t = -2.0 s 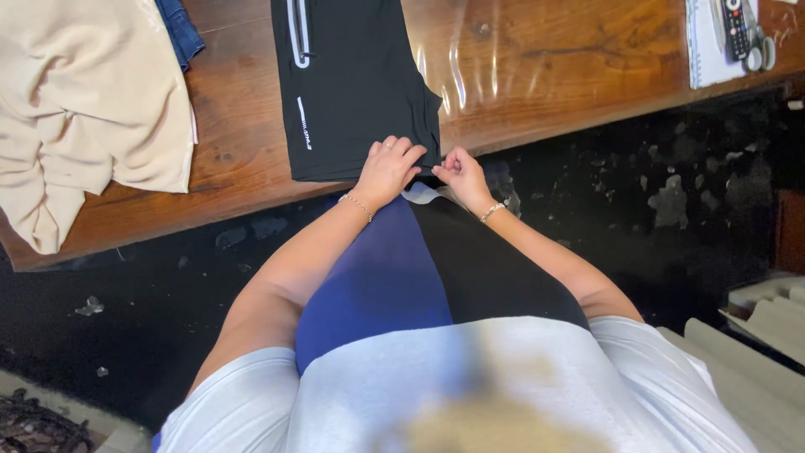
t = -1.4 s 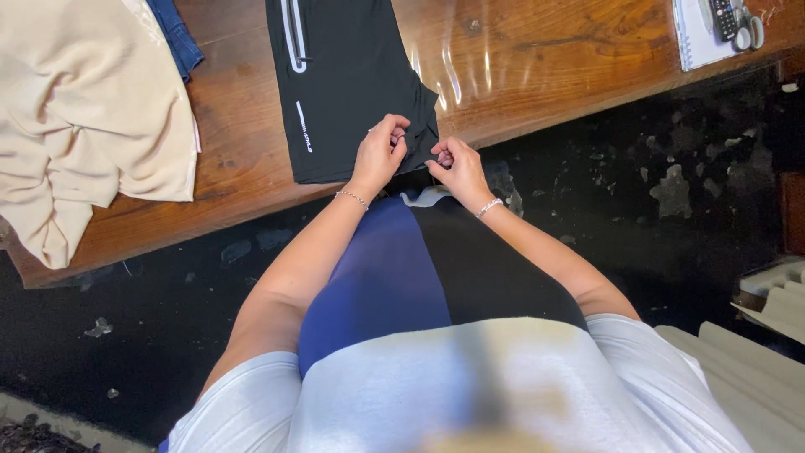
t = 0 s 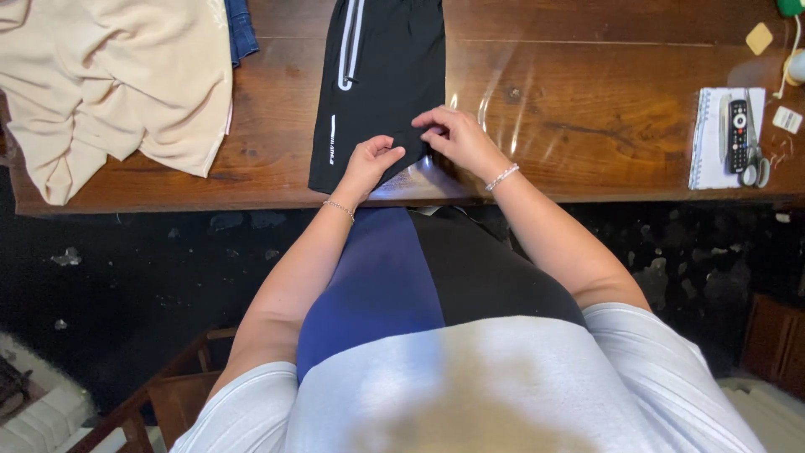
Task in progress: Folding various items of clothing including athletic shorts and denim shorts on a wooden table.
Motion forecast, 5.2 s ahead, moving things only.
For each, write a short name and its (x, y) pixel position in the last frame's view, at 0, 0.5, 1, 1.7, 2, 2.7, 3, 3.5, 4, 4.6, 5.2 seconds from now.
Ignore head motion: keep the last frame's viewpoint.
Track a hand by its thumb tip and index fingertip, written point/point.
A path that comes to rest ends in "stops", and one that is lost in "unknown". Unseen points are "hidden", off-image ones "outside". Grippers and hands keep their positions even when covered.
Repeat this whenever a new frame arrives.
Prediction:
black athletic shorts with white zipper trim: (384, 88) (383, 83) (389, 90) (395, 179) (401, 186) (402, 193) (408, 230) (360, 253) (386, 187) (393, 128) (440, 143)
left hand: (401, 150)/(398, 146) (402, 148)/(401, 149) (299, 62)/(299, 47) (246, 8)/outside (219, 34)/(230, 23) (280, 34)/(272, 25) (336, 61)/(350, 63) (383, 183)/(352, 172) (310, 154)/(307, 133) (234, 88)/(209, 79) (230, 78)/(240, 77)
right hand: (425, 138)/(419, 131) (407, 158)/(421, 150) (490, 138)/(482, 136) (635, 144)/(611, 126) (671, 176)/(634, 178) (647, 187)/(611, 180) (531, 207)/(523, 211) (437, 137)/(428, 136) (479, 129)/(465, 120) (656, 83)/(708, 90) (643, 161)/(684, 161)

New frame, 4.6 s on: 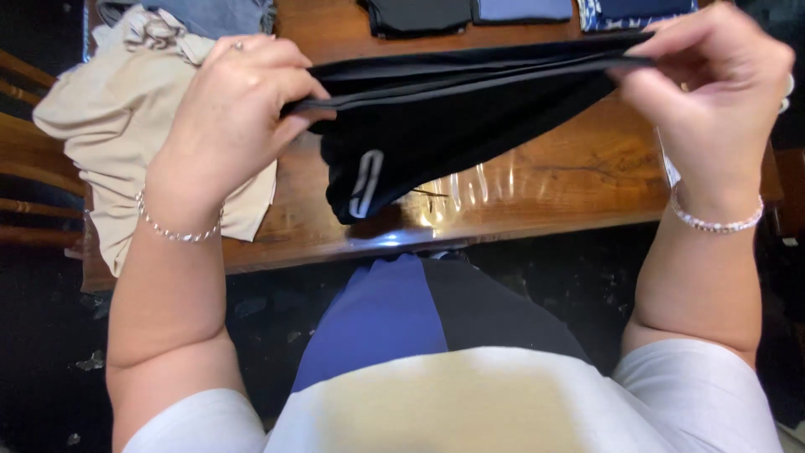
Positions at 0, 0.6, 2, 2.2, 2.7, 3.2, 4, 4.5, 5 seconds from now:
black athletic shorts with white zipper trim: (434, 120) (466, 128) (464, 130) (462, 79) (456, 134) (456, 140) (462, 152) (468, 157) (456, 187)
left hand: (329, 106)/(316, 99) (328, 98)/(335, 97) (416, 96)/(413, 104) (400, 42)/(405, 54) (398, 164)/(397, 167) (427, 180)/(419, 182) (414, 170)/(401, 175) (432, 164)/(436, 155) (426, 152)/(414, 145)
right hand: (602, 68)/(633, 61) (614, 128)/(640, 119) (520, 107)/(520, 106) (525, 62)/(525, 63) (492, 168)/(497, 169) (493, 168)/(496, 176) (493, 184)/(498, 194) (506, 168)/(507, 163) (474, 145)/(488, 137)

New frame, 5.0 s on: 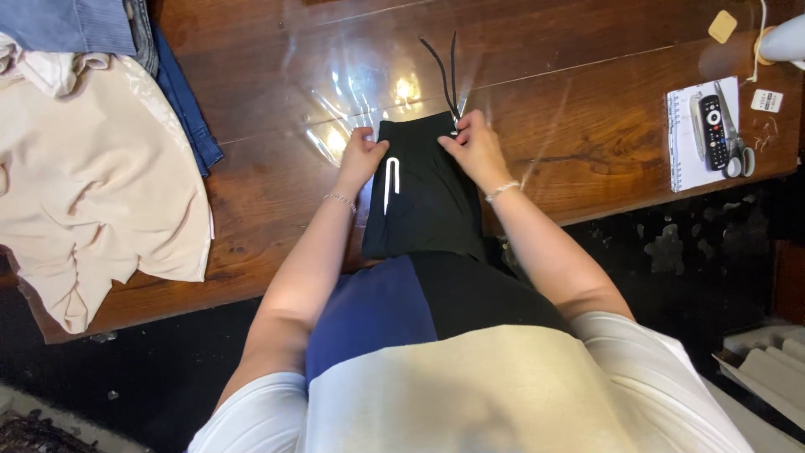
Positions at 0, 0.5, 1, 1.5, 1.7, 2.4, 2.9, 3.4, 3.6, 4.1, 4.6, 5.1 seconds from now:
black athletic shorts with white zipper trim: (424, 189) (417, 190) (381, 275) (350, 338) (356, 385) (331, 429) outside (358, 416) (362, 424) (373, 392) (319, 391) (352, 391)
left hand: (387, 145)/(372, 132) (418, 200)/(404, 166) (208, 250)/(197, 240) (76, 378)/(91, 368) (128, 402)/(90, 406) (117, 412)/(41, 442) outside (189, 417)/(148, 413) (217, 429)/(198, 401) (209, 339)/(160, 363) (356, 413)/(322, 377) (290, 411)/(187, 378)
right hand: (441, 144)/(458, 130) (410, 199)/(420, 157) (533, 236)/(564, 232) (559, 256)/(636, 260) (559, 321)/(647, 331) (546, 387)/(602, 391) (566, 392)/(589, 386) (588, 362)/(611, 342) (570, 406)/(594, 394) (534, 311)/(558, 312) (362, 389)/(348, 383) (421, 385)/(443, 385)

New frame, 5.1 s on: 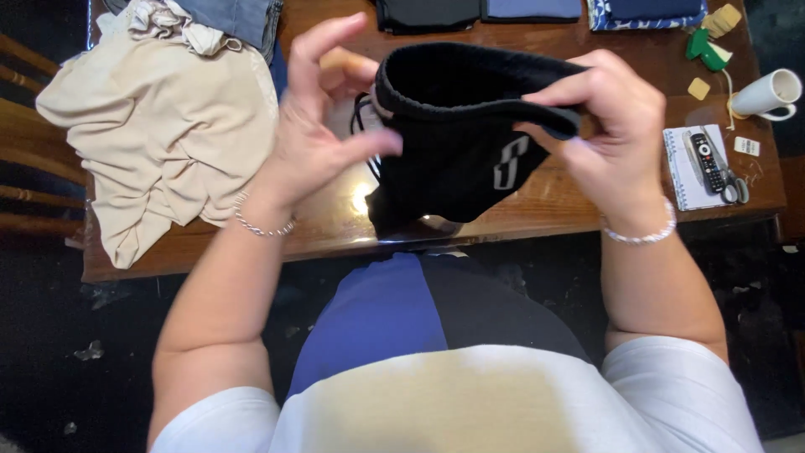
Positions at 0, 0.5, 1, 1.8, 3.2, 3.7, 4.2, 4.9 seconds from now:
black athletic shorts with white zipper trim: (453, 138) (498, 155) (482, 190) (461, 231) (494, 193) (480, 162) (437, 172) (432, 179)
left hand: (402, 148)/(366, 47) (427, 189)/(423, 152) (451, 183)/(448, 154) (473, 220)/(475, 208) (367, 160)/(367, 126) (336, 162)/(347, 136) (360, 122)/(358, 118) (350, 144)/(338, 146)
right hand: (513, 117)/(535, 100) (554, 149)/(575, 126) (539, 188)/(555, 173) (483, 232)/(481, 187) (614, 172)/(605, 161) (596, 146)/(596, 137) (521, 138)/(535, 121) (522, 135)/(525, 145)

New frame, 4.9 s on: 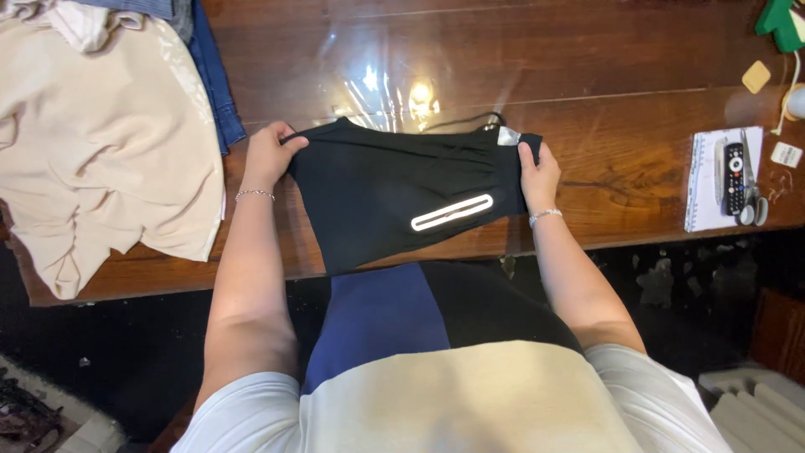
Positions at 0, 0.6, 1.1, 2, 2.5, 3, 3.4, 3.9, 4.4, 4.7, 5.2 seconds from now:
black athletic shorts with white zipper trim: (409, 189) (405, 179) (406, 182) (414, 189) (412, 160) (408, 161) (419, 176) (427, 185) (428, 178) (428, 180) (423, 181)
left hand: (309, 141)/(295, 141) (335, 207)/(330, 209) (345, 245)/(335, 240) (368, 146)/(368, 123) (348, 193)/(339, 193) (352, 182)/(344, 179) (354, 217)/(347, 216) (352, 230)/(343, 225) (385, 202)/(369, 202) (379, 193)/(374, 194) (375, 161)/(369, 162)
right hand: (520, 139)/(523, 148) (506, 182)/(525, 181) (472, 188)/(491, 158) (498, 202)/(518, 206) (474, 137)/(500, 116) (429, 205)/(443, 200) (466, 226)/(478, 228) (481, 243)/(488, 254) (463, 208)/(486, 205) (463, 206)/(469, 201) (485, 161)/(493, 156)

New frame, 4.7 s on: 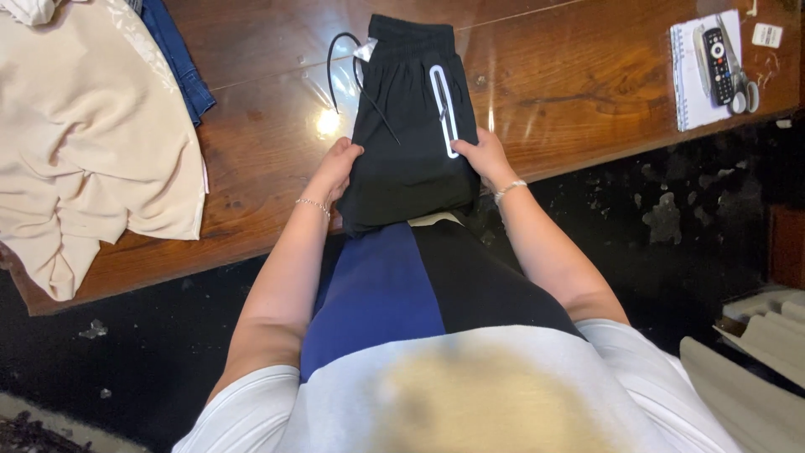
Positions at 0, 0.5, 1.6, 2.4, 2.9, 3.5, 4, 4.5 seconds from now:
black athletic shorts with white zipper trim: (411, 132) (403, 127) (406, 101) (405, 99) outside outside (354, 72) (370, 69)
left hand: (362, 148)/(358, 151) (348, 97)/(343, 101) (361, 124)/(356, 125) (368, 75)/(354, 77) outside outside (285, 45)/(277, 0) outside
right hand: (448, 142)/(454, 138) (460, 82)/(468, 80) (459, 97)/(477, 79) (443, 60)/(447, 44) outside outside outside outside

